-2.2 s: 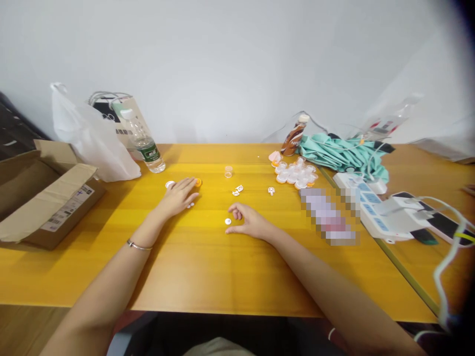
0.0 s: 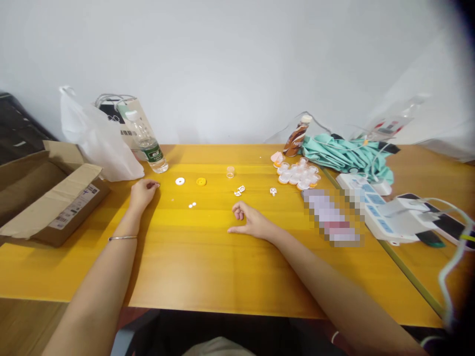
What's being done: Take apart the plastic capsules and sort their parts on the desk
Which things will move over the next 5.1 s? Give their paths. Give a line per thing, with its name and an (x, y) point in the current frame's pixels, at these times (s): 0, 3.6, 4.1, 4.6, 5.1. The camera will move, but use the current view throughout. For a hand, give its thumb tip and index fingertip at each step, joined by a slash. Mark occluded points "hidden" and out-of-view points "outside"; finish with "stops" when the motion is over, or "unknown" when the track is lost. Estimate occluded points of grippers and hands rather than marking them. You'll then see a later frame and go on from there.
orange capsule base: hidden hidden hidden (257, 193) (229, 218)
clear capsule lid: hidden hidden hidden (260, 190) (229, 215)
right hand: (230, 232)/(234, 214) (251, 194)/(252, 195) (282, 176)/(288, 168) (260, 189)/(259, 180) (229, 223)/(233, 209)

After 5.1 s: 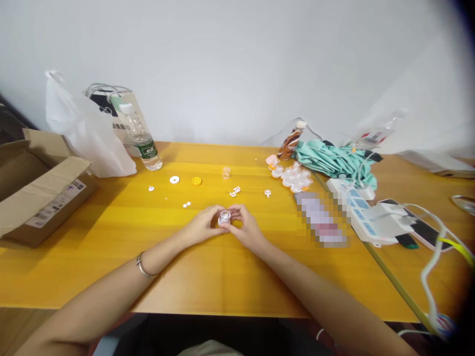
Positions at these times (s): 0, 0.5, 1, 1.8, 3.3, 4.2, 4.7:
left hand: (228, 230)/(230, 214) (226, 228)/(227, 210) (223, 224)/(226, 207) (224, 224)/(227, 204) (230, 223)/(225, 195) (228, 222)/(227, 201) (228, 224)/(233, 207)

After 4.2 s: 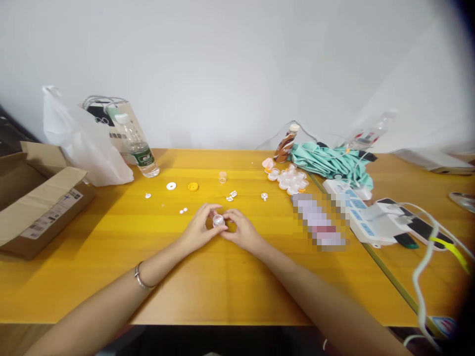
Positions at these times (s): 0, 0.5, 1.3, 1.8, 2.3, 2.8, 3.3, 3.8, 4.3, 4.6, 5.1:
orange capsule base: (219, 223) (219, 224) (219, 223) (218, 224) (220, 225) (220, 225) (220, 225) (220, 224) (220, 226) (218, 239) (217, 245)
clear capsule lid: (218, 221) (219, 221) (218, 220) (218, 220) (219, 221) (204, 189) (216, 176) stops
white capsule insert disc: hidden hidden hidden hidden hidden (220, 224) (220, 224) (220, 223) (220, 225) (218, 238) (217, 244)
left hand: (223, 227)/(222, 206) (223, 229)/(228, 211) (225, 225)/(219, 217) (225, 229)/(223, 212) (224, 227)/(223, 217) (210, 191)/(208, 182) (217, 180)/(216, 174) (220, 213)/(223, 207) (213, 213)/(217, 208) (212, 207)/(213, 200) (219, 221)/(216, 215)
right hand: (221, 231)/(220, 222) (220, 231)/(221, 223) (221, 230)/(222, 223) (220, 232)/(223, 224) (219, 231)/(223, 224) (219, 230)/(222, 223) (220, 230)/(222, 222) (221, 230)/(223, 222) (220, 231)/(222, 224) (220, 247)/(219, 234) (222, 228)/(222, 221)

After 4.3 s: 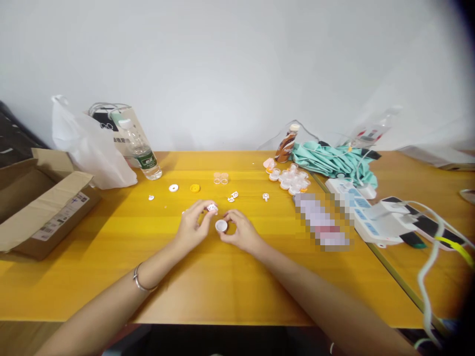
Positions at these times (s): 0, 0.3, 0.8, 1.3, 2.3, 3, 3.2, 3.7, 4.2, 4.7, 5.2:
orange capsule base: (221, 226) (220, 240) (218, 246) stops
white capsule insert disc: (221, 225) (220, 239) (218, 245) stops
small white patterned piece: (212, 209) (209, 205) (215, 215) (222, 218) (226, 219) (222, 216) (227, 214) (239, 200) stops
left hand: (214, 213)/(218, 209) (213, 208)/(214, 201) (220, 222)/(217, 215) (222, 225)/(227, 214) (220, 223)/(228, 217) (220, 220)/(226, 213) (221, 219)/(225, 211) (220, 209)/(224, 204) (220, 211)/(220, 207) (222, 218)/(225, 212) (222, 222)/(228, 213)
right hand: (222, 232)/(223, 225) (222, 248)/(220, 234) (223, 229)/(224, 222) (223, 221)/(223, 218) (225, 219)/(222, 218) (223, 216)/(224, 215) (226, 213)/(229, 213) (239, 198)/(240, 197) (229, 211)/(227, 208) (226, 215)/(226, 213) (224, 217)/(223, 216)

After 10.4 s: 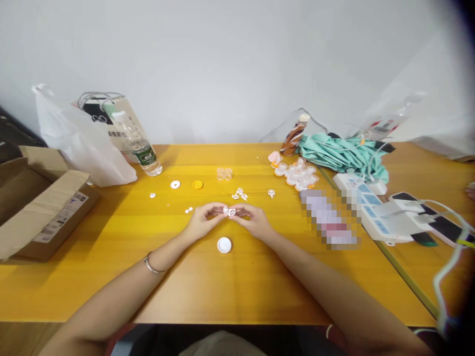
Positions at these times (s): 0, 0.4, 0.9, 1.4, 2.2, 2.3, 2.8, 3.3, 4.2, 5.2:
yellow capsule base: (197, 184) (197, 184) (197, 184) (197, 184) (197, 184) (197, 184) (199, 184) (207, 189) stops
white capsule insert disc: (224, 245) (224, 245) (224, 245) (224, 245) (224, 245) (224, 245) (224, 245) (224, 245) (224, 245) (193, 190)
small white patterned piece: (232, 212) (231, 213) (239, 203) (239, 200) (243, 202) stops
small white patterned piece: (226, 211) (224, 210) (222, 208) (226, 214) (227, 213) (228, 212) (278, 187) (276, 193) stops
left hand: (226, 216)/(227, 209) (227, 215)/(226, 211) (225, 212)/(223, 208) (227, 220)/(229, 214) (226, 220)/(229, 214) (226, 219)/(228, 212) (205, 198)/(201, 185) (210, 203)/(210, 190) (200, 210)/(199, 208) (195, 195)/(191, 192)
right hand: (230, 218)/(228, 211) (230, 219)/(229, 213) (238, 205)/(238, 201) (240, 202)/(240, 197) (229, 216)/(226, 212) (232, 213)/(228, 211) (280, 180)/(278, 181) (279, 188)/(275, 188) (230, 247)/(227, 223) (228, 246)/(226, 234)

